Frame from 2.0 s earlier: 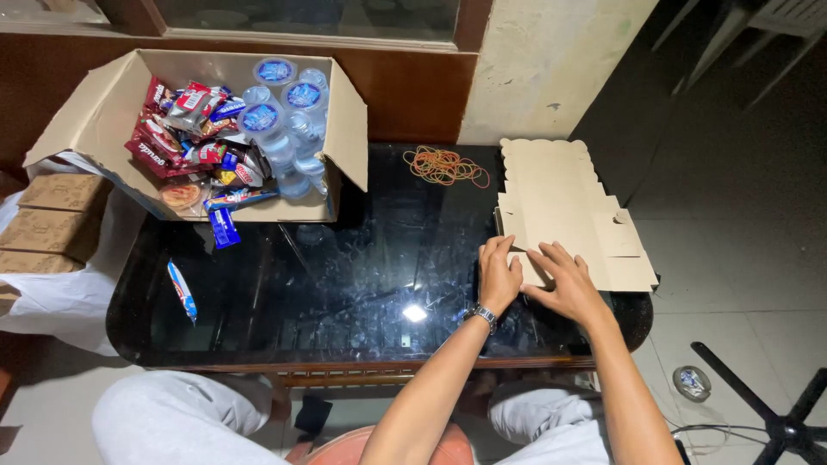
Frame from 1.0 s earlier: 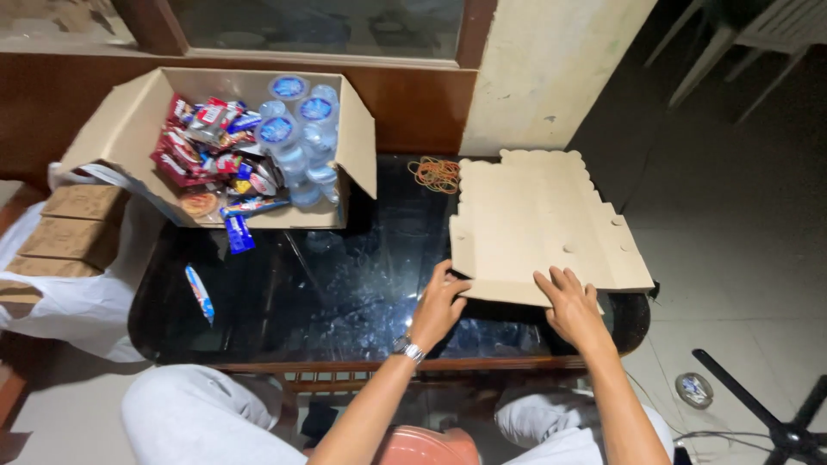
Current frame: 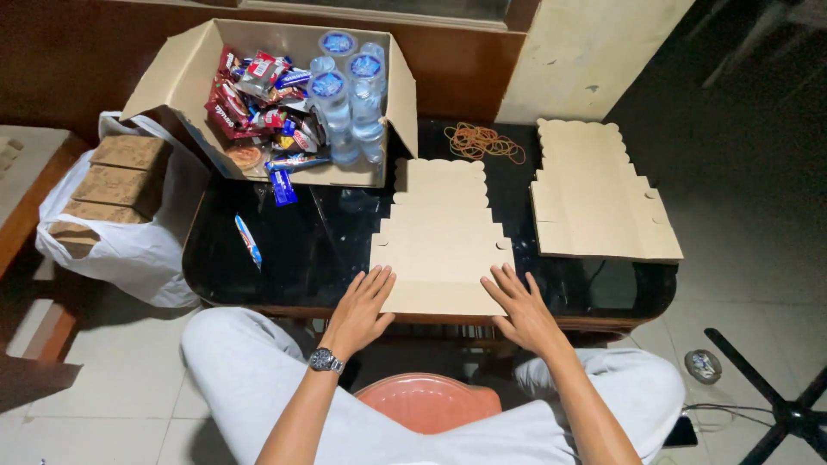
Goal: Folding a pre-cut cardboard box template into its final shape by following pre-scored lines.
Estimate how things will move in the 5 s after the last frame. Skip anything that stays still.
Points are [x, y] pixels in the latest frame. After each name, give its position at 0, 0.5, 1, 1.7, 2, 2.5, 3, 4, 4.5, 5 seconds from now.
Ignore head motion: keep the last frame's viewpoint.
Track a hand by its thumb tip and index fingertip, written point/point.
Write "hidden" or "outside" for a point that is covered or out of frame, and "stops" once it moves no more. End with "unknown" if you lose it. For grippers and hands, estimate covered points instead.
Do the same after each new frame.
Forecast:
brown cardboard box template with scalloped lid: [442, 242] [441, 232] [443, 230] [438, 219] [437, 221] [443, 237] [447, 235] [443, 240] stops
left hand: [392, 312]/[395, 277] [377, 291]/[385, 282] [397, 284]/[385, 255] [461, 318]/[461, 286] [464, 321]/[462, 292] [470, 327]/[480, 295] [469, 327]/[475, 290] [454, 330]/[469, 292] [407, 325]/[414, 289] [398, 325]/[401, 289]
right hand: [495, 319]/[481, 282] [506, 298]/[497, 290] [505, 279]/[521, 257] [503, 280]/[502, 262] [487, 292]/[474, 266] [502, 284]/[487, 275] [484, 275]/[499, 241] [451, 313]/[466, 285] [451, 313]/[467, 286] [407, 326]/[417, 298]

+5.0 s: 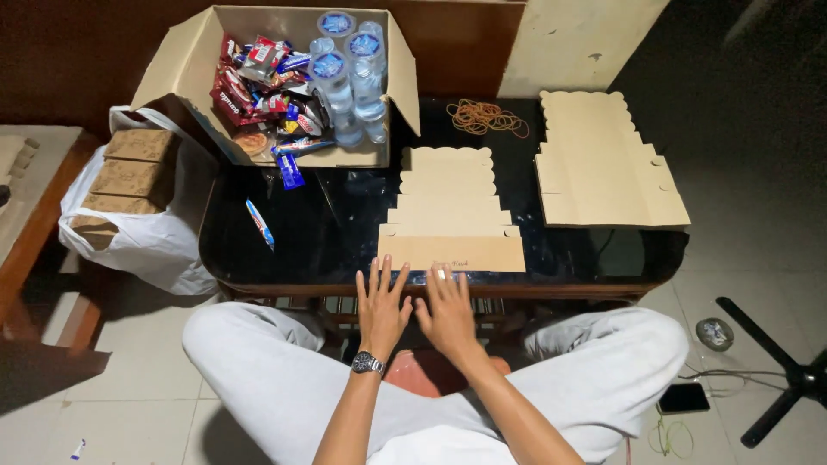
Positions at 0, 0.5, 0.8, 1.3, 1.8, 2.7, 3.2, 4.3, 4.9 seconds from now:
brown cardboard box template with scalloped lid: [448, 214] [449, 216] [463, 215] [478, 220] [445, 223] [444, 222] [443, 223] [447, 233] [448, 226]
left hand: [408, 299]/[410, 264] [405, 299]/[408, 266] [404, 300]/[407, 266] [438, 304]/[445, 268] [428, 309]/[434, 268] [489, 314]/[495, 276] [434, 310]/[441, 279] [399, 294]/[406, 257] [385, 263]/[386, 256]
right hand: [418, 300]/[426, 272] [427, 289]/[433, 266] [448, 287]/[455, 267] [453, 296]/[457, 271] [434, 303]/[439, 277] [499, 296]/[507, 277] [499, 296]/[505, 276] [497, 299]/[487, 258] [514, 264]/[511, 260]

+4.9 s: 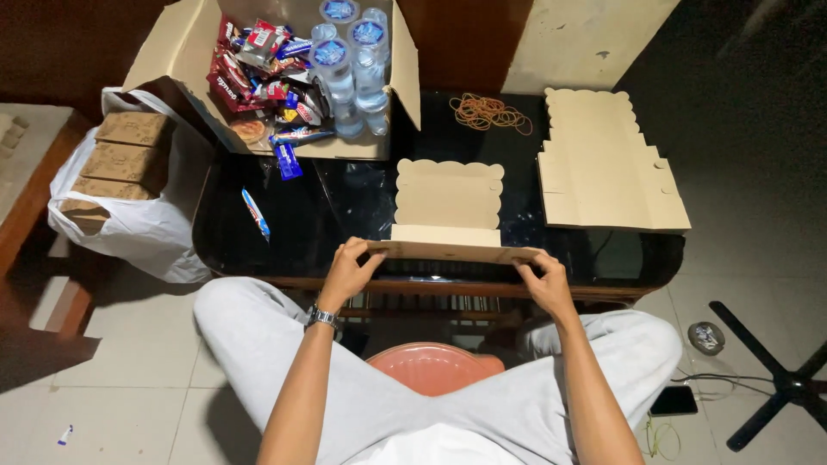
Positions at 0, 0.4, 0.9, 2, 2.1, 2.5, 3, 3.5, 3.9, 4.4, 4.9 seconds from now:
left hand: [383, 257]/[385, 251] [387, 245]/[372, 231] [409, 263]/[418, 242] [481, 296]/[481, 278] [478, 299]/[477, 288] [469, 293]/[465, 264] [421, 289]/[417, 260] [420, 290]/[416, 261] [426, 287]/[417, 260] unknown
right hand: [514, 263]/[510, 259] [502, 247]/[515, 237] [508, 246]/[518, 251] [479, 265]/[480, 250] [478, 266]/[481, 250] [475, 267]/[479, 251] [454, 276]/[461, 254] [444, 280]/[448, 259] [493, 276]/[498, 259] stops

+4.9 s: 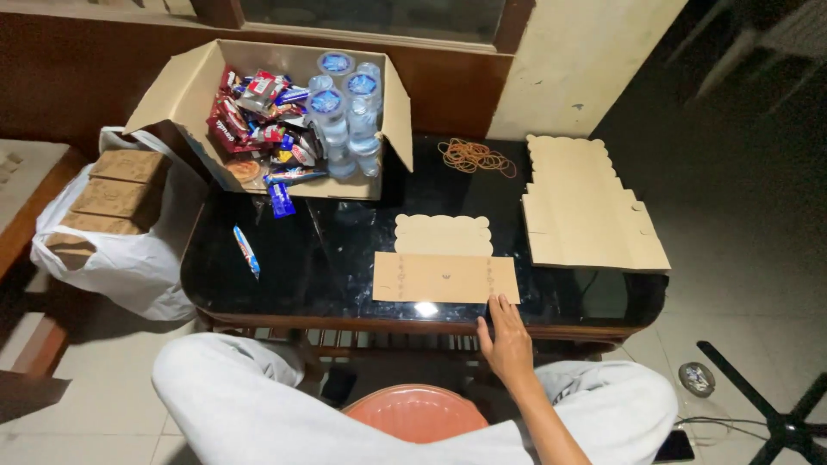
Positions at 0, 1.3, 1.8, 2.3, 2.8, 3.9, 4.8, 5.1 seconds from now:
right hand: [481, 320]/[490, 298] [432, 234]/[442, 223] [433, 247]/[439, 236] [444, 253]/[439, 237] [440, 252]/[435, 235] [465, 250]/[472, 235] stops

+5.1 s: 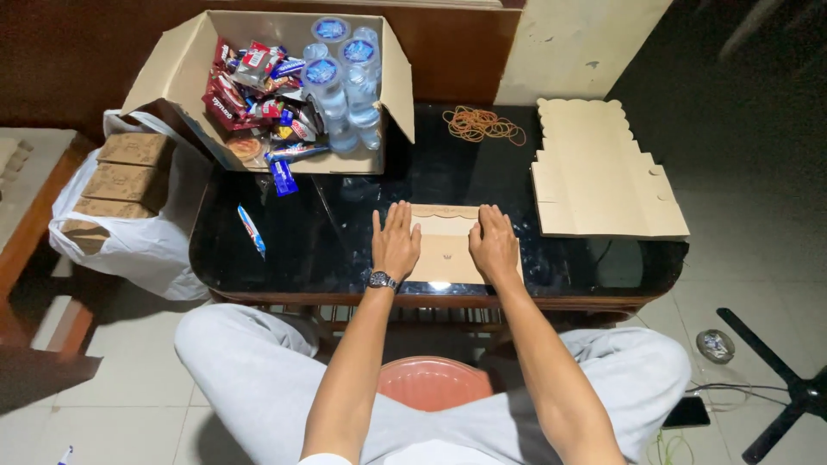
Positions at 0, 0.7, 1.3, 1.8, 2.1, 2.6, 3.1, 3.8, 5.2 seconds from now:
left hand: [418, 225]/[409, 205] [417, 232]/[410, 205] [419, 229]/[410, 204] [419, 227]/[408, 201] [437, 241]/[422, 231] [438, 303]/[440, 288] [447, 309]/[453, 286] [445, 309]/[449, 290] [431, 249]/[424, 223]
right hand: [476, 225]/[480, 207] [417, 219]/[435, 199] [443, 218]/[449, 198] [434, 211]/[446, 205] [436, 211]/[443, 203] [447, 185]/[449, 176] [450, 221]/[438, 209] [440, 268]/[435, 254] [416, 236]/[426, 219]

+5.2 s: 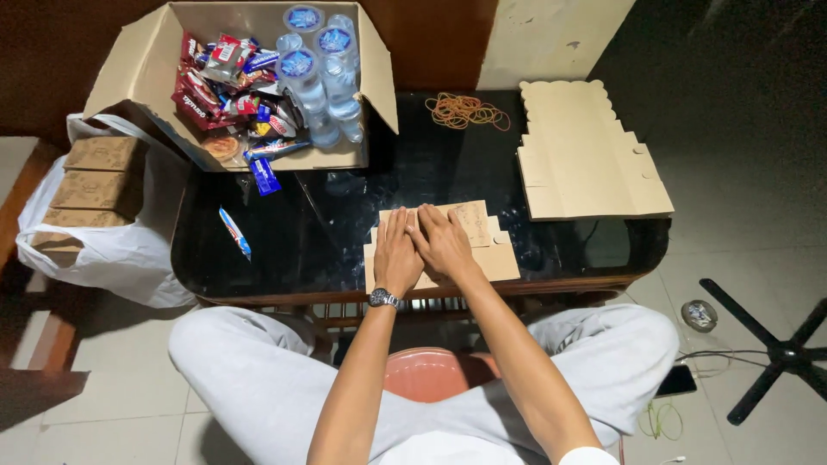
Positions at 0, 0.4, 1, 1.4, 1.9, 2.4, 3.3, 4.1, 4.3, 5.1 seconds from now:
brown cardboard box template with scalloped lid: [439, 247] [438, 249] [433, 248] [437, 247] [432, 244] [437, 246] [434, 247] [434, 239] [435, 231] [422, 238]
left hand: [421, 241]/[413, 215] [422, 239]/[413, 215] [481, 225]/[462, 203] [446, 227]/[432, 204] [408, 235]/[394, 208] [406, 239]/[399, 210] [410, 232]/[397, 210] [452, 273]/[437, 243] [444, 273]/[441, 253] [445, 294]/[438, 277]
right hand: [405, 229]/[414, 211] [454, 225]/[464, 204] [458, 235]/[462, 209] [456, 229]/[465, 208] [441, 226]/[451, 206] [394, 222]/[402, 200] [443, 246]/[460, 211] [452, 197]/[440, 192] [457, 186]/[446, 178] [459, 249]/[433, 221]

